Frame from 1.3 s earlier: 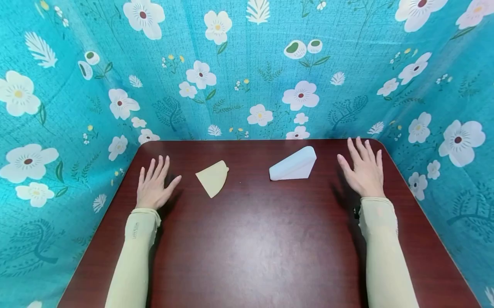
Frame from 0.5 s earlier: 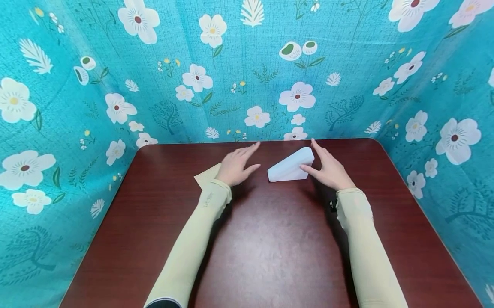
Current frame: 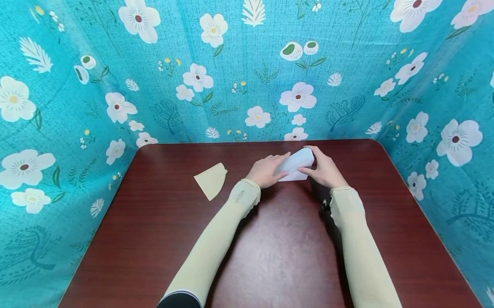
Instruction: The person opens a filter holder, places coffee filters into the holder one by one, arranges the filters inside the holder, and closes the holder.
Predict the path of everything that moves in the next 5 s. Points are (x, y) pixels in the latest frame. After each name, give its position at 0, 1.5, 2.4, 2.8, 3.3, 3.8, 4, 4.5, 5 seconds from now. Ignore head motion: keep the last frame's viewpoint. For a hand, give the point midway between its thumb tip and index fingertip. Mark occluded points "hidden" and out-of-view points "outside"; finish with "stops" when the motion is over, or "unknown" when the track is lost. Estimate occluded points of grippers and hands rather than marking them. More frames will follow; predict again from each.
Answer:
left hand: (294, 163) (283, 162) (261, 154) (257, 158) (256, 158) (249, 154) (247, 154) (245, 155) (225, 154)
right hand: (307, 158) (307, 165) (307, 166) (307, 166) (307, 166) (306, 159) (305, 157) (304, 156) (292, 150)

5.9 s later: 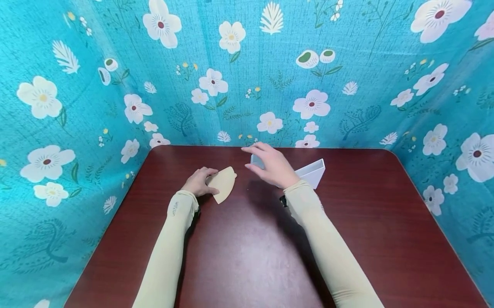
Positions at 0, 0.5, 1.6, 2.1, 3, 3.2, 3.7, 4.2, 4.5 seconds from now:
brown paper coffee filter: (223, 183) (221, 182) (230, 166) (242, 162) (266, 154) (269, 154) (274, 156) (278, 151) (280, 152)
left hand: (222, 181) (220, 178) (228, 163) (231, 159) (237, 154) (241, 156) (247, 158) (249, 151) (252, 152)
right hand: (248, 158) (232, 168) (240, 163) (251, 157) (266, 151) (269, 150) (272, 151) stops

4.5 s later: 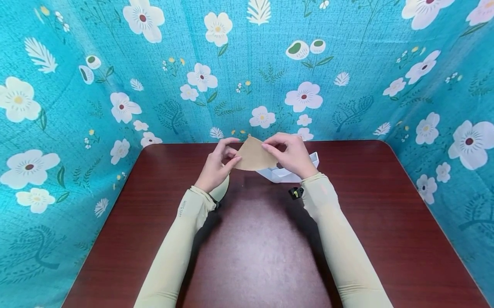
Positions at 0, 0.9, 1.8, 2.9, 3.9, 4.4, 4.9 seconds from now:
brown paper coffee filter: (253, 155) (263, 154) (263, 157) (267, 156) (272, 154) (276, 155) (281, 152)
left hand: (244, 149) (247, 154) (249, 154) (262, 155) (264, 157) (266, 156) (274, 151)
right hand: (266, 146) (276, 145) (276, 147) (278, 145) (285, 142) (290, 141) (295, 139)

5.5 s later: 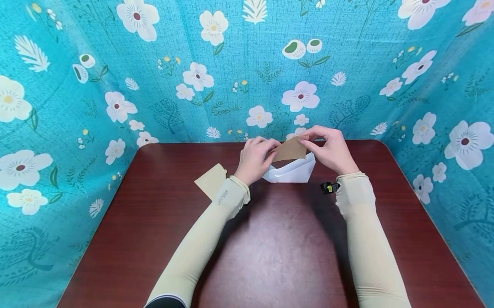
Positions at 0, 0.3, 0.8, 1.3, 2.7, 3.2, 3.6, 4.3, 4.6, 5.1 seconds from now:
brown paper coffee filter: (290, 151) (296, 150) (298, 153) (297, 157) (296, 160) (296, 161) (292, 162) (276, 163) stops
left hand: (284, 149) (287, 151) (291, 151) (291, 154) (291, 159) (292, 159) (288, 153) (233, 148) (216, 153) (204, 166)
right hand: (304, 139) (309, 141) (309, 145) (308, 150) (305, 155) (305, 155) (304, 155) (284, 151) (265, 150) (228, 161)

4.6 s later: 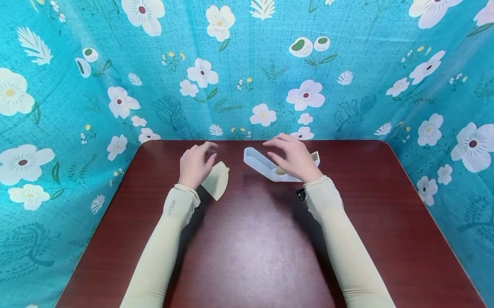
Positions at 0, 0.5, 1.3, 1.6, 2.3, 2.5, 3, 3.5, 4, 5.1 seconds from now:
brown paper coffee filter: (217, 181) (217, 181) (214, 181) (214, 181) (213, 173) (211, 169) (215, 169) (224, 163) (238, 156) (251, 154)
left hand: (220, 151) (207, 164) (211, 175) (212, 176) (214, 178) (213, 175) (217, 167) (222, 160) (231, 162) (240, 154)
right hand: (270, 149) (232, 160) (219, 175) (221, 175) (220, 176) (219, 171) (227, 159) (239, 151) (257, 146) (266, 148)

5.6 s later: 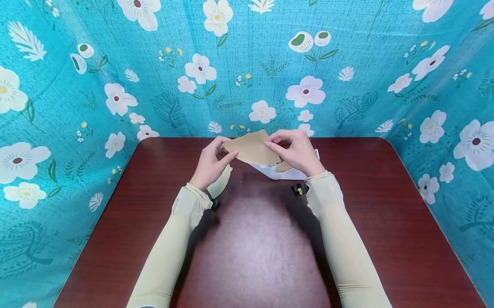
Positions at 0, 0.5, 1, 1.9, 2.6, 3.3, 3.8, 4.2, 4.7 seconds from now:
brown paper coffee filter: (254, 149) (258, 151) (262, 156) (268, 153) (276, 154) (289, 153) (297, 152) (301, 156) (299, 158)
left hand: (241, 149) (245, 153) (252, 152) (262, 153) (268, 148) (282, 152) (291, 149) (297, 149) (296, 155)
right hand: (270, 144) (273, 145) (274, 145) (279, 144) (288, 144) (303, 140) (314, 141) (317, 145) (316, 150)

